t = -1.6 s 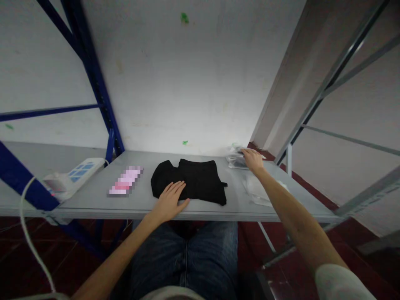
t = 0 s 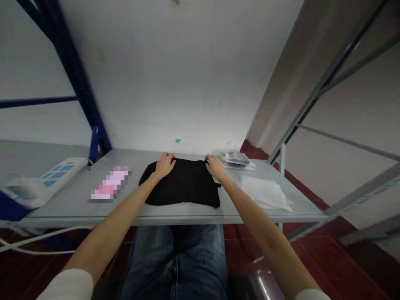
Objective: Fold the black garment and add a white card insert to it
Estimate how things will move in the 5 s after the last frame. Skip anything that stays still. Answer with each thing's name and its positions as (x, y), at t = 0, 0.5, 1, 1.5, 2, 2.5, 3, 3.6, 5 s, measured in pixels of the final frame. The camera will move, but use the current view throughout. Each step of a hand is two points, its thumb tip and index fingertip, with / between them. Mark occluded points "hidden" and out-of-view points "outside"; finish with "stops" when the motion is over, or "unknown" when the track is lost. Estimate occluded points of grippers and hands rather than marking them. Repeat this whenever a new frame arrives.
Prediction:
black garment: (187, 179) (185, 192) (180, 188) (180, 195) (179, 196) (180, 182) (177, 181) (177, 180) (188, 179)
left hand: (175, 161)/(175, 159) (173, 181)/(175, 175) (157, 163)/(156, 164) (145, 183)/(152, 179) (144, 197)/(147, 195) (152, 171)/(149, 166) (149, 175)/(144, 169) (145, 177)/(143, 172) (177, 172)/(169, 176)
right hand: (207, 164)/(206, 160) (217, 185)/(209, 181) (209, 186)/(204, 181) (215, 204)/(209, 196) (221, 201)/(215, 200) (217, 172)/(213, 170) (167, 184)/(167, 171) (163, 182)/(171, 169) (207, 180)/(212, 170)

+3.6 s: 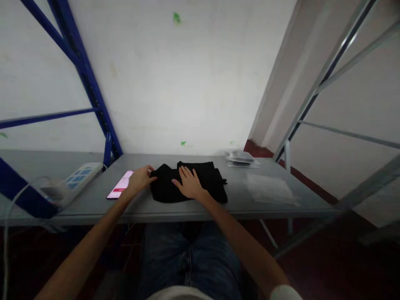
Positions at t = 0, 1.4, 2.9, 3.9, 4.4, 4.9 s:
black garment: (185, 178) (196, 177) (198, 179) (198, 178) (194, 180) (194, 180)
frosted white plastic bag: (270, 188) (270, 188) (270, 188) (268, 183) (193, 172) (193, 169)
left hand: (155, 177)/(153, 172) (184, 171)/(177, 175) (190, 185)/(189, 177) (188, 184)/(190, 175) (185, 183)/(186, 180) (179, 177)/(174, 168)
right hand: (173, 180)/(178, 168) (213, 177)/(217, 168) (206, 180)/(205, 175) (244, 171)/(242, 171) (191, 186)/(186, 180) (211, 177)/(207, 174)

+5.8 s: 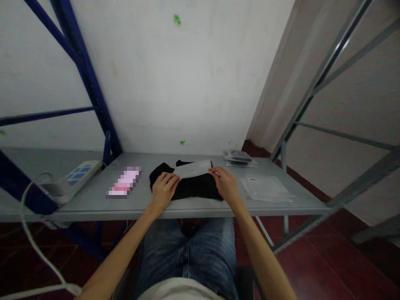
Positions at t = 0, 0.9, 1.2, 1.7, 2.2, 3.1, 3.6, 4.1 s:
frosted white plastic bag: (193, 169) (193, 172) (192, 172) (192, 171) (191, 167) (185, 166) (168, 168) (168, 170)
left hand: (179, 180)/(181, 180) (183, 183)/(181, 181) (183, 185)/(182, 185) (183, 184)/(184, 183) (188, 183)/(188, 180) (183, 183)/(187, 172) (170, 178)/(173, 164) (171, 179)/(173, 165)
right hand: (212, 172)/(208, 173) (214, 172)/(210, 172) (213, 173)/(209, 172) (200, 180)/(193, 180) (191, 185)/(194, 172) (186, 182)/(189, 167) (204, 168)/(205, 166) (196, 172)/(202, 177)

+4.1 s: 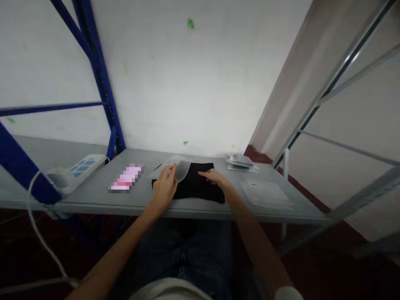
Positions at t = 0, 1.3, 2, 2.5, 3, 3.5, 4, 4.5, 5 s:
black garment: (198, 174) (196, 176) (193, 176) (188, 174) (185, 173) (189, 173) (189, 173) (189, 173) (192, 170)
frosted white plastic bag: (172, 168) (172, 171) (177, 171) (180, 169) (182, 171) (188, 172) (188, 173) (187, 173) (192, 170)
left hand: (173, 178)/(177, 164) (178, 181)/(183, 168) (184, 188)/(192, 172) (183, 185)/(192, 171) (180, 183)/(184, 178) (183, 179)/(182, 176) (169, 176)/(169, 172) (166, 175)/(166, 173) (174, 173)/(174, 171)
right hand: (198, 173)/(203, 178) (204, 177)/(204, 171) (191, 176)/(195, 174) (187, 173)/(189, 170) (201, 182)/(198, 174) (205, 180)/(201, 181) (170, 186)/(168, 180) (172, 181)/(169, 182) (213, 182)/(211, 181)

